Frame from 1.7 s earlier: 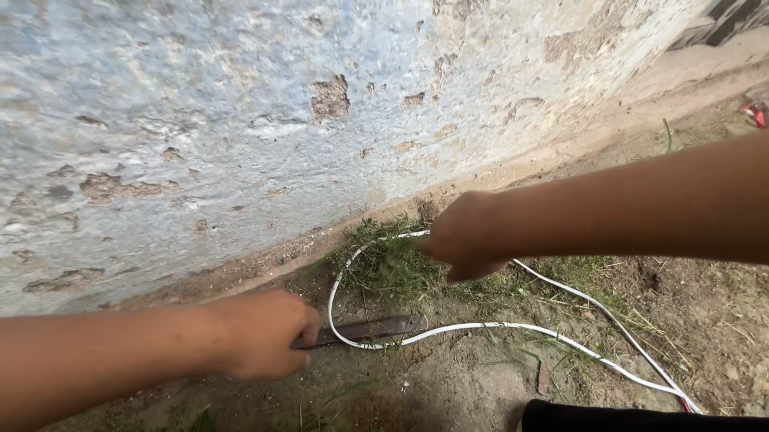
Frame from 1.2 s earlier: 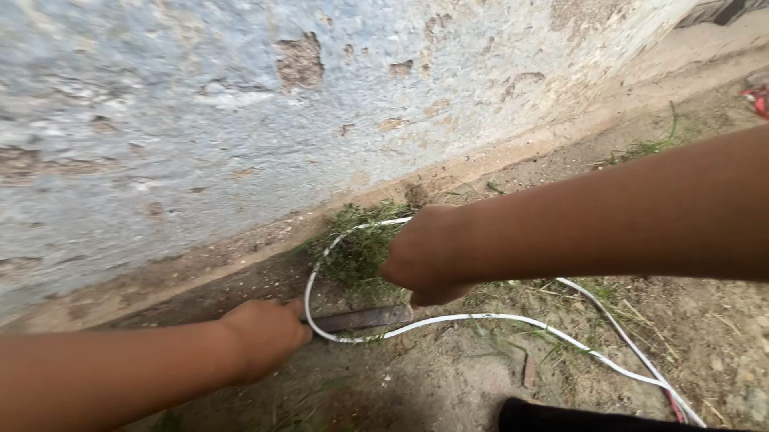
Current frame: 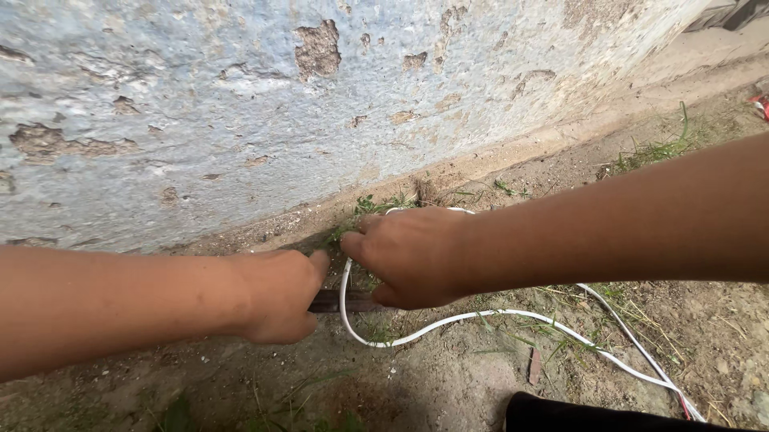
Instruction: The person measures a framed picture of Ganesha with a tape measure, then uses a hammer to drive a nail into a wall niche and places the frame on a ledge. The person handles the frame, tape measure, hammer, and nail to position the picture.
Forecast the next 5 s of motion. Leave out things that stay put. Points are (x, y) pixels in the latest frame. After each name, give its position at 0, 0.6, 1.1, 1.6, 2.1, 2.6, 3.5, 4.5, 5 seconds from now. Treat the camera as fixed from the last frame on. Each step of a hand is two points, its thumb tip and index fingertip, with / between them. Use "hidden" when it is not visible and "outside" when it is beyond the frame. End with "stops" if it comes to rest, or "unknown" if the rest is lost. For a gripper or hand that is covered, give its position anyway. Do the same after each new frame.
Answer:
dark iron chisel: (336, 301) (313, 264) hidden hidden hidden hidden hidden hidden hidden
left hand: (296, 319)/(297, 281) (289, 316)/(259, 286) unknown
right hand: (379, 303)/(371, 260) (275, 322)/(285, 301) (111, 123)/(273, 126) unknown

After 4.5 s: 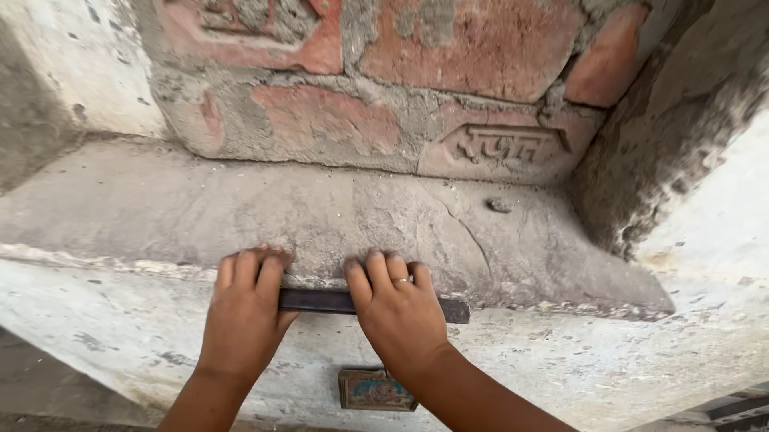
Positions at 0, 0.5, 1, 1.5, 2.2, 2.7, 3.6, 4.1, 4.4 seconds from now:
dark iron chisel: (354, 304) (366, 260) (543, 228) stops
framed Ganesha picture: (375, 390) (375, 390) (375, 390) (372, 402) (370, 412) (368, 390) (362, 393) outside outside
left hand: (300, 312)/(291, 258) (325, 288)/(306, 272) (348, 338)/(323, 311) (349, 382)/(355, 392) (360, 400)/(364, 402) (362, 376)/(370, 382) (356, 374)/(364, 387) outside outside
right hand: (373, 297)/(357, 259) (370, 277)/(381, 263) (411, 315)/(424, 301) (396, 412)/(404, 405) (392, 418)/(393, 404) (385, 394)/(386, 380) (384, 393)/(382, 380) outside outside

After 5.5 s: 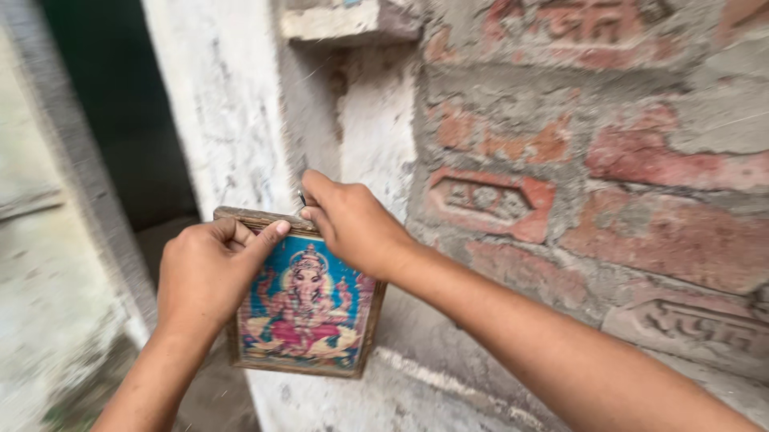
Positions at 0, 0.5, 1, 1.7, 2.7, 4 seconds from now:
framed Ganesha picture: (305, 298) (414, 296) (490, 272) (502, 290) (519, 295) (597, 318)
small dark nail: (300, 196) (434, 184) (498, 175) hidden hidden hidden
left hand: (280, 233)/(255, 265) (431, 229)/(408, 193) (499, 214)/(492, 190) (526, 236)/(515, 218) (536, 256)/(520, 229) (600, 264)/(591, 210)
right hand: (304, 211)/(315, 200) (435, 195)/(451, 185) (505, 186)/(516, 176) (518, 204)/(528, 201) (524, 232)/(540, 209) (608, 250)/(627, 210)

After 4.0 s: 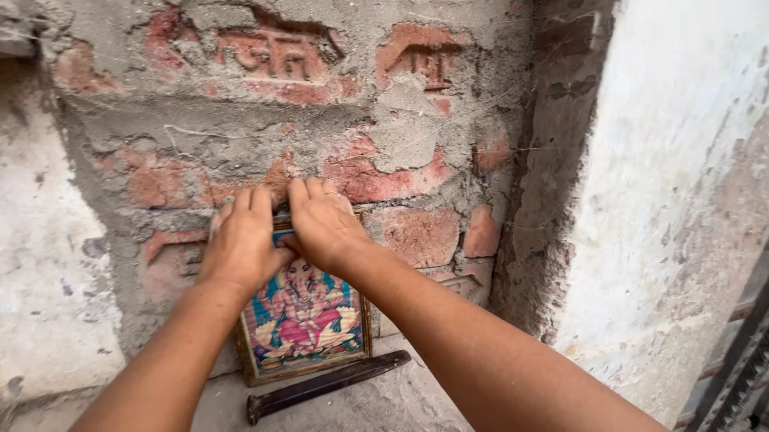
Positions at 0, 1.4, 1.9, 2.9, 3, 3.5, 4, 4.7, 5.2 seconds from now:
left hand: (291, 253)/(267, 203) outside outside outside outside outside outside outside outside
right hand: (294, 237)/(297, 195) outside outside outside outside outside outside outside outside

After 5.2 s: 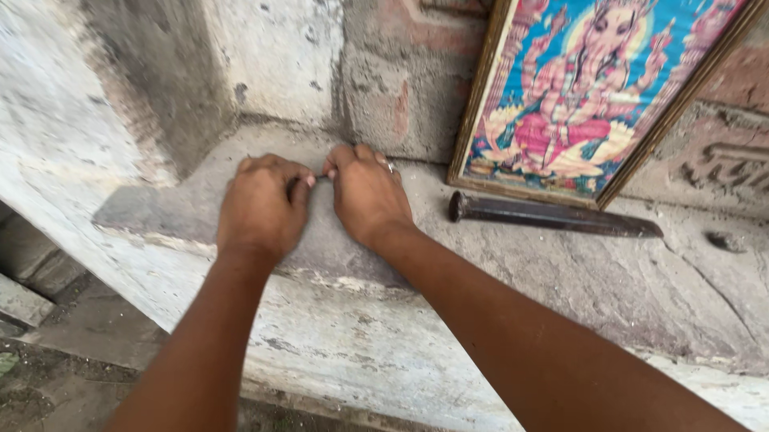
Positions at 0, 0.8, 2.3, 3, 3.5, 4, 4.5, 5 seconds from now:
dark iron chisel: (555, 217) (555, 217) (555, 217) (555, 217) (555, 217) (555, 217) (490, 136) (492, 150)
small dark nail: (321, 176) (296, 149) (282, 121) (297, 102) (308, 88) (330, 98) (403, 99) (389, 88)
left hand: (307, 180)/(305, 179) (286, 153)/(284, 157) (271, 122)/(274, 122) (285, 102)/(294, 102) (301, 101)/(303, 97) (324, 103)/(325, 104) (402, 100)/(402, 104) (409, 104)/(414, 117)
right hand: (337, 175)/(332, 174) (312, 149)/(309, 148) (300, 121)/(303, 117) (294, 96)/(299, 85) (319, 108)/(340, 101) (407, 136)/(420, 107) (468, 145)/(488, 111) (453, 156)/(477, 137)

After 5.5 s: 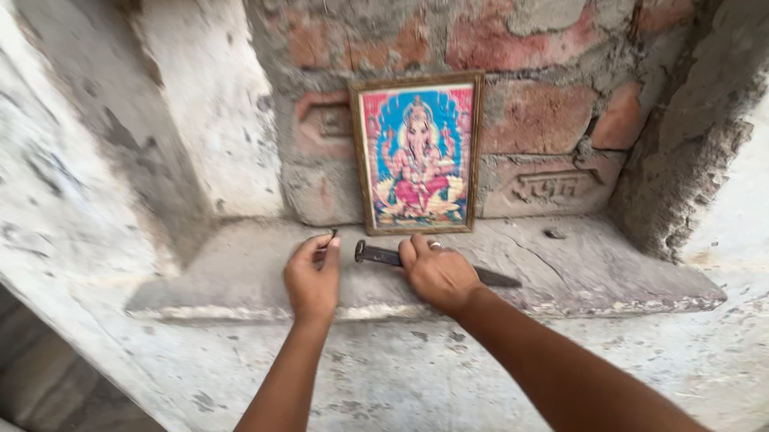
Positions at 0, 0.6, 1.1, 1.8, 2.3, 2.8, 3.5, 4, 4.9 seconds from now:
dark iron chisel: (437, 265) (144, 186) outside outside outside outside outside outside outside
small dark nail: (333, 235) outside outside outside outside outside outside outside hidden
left hand: (333, 241)/(330, 239) (9, 165)/outside outside outside outside outside outside outside outside
right hand: (394, 268)/(408, 253) (118, 186)/(60, 87) outside outside outside outside outside outside outside

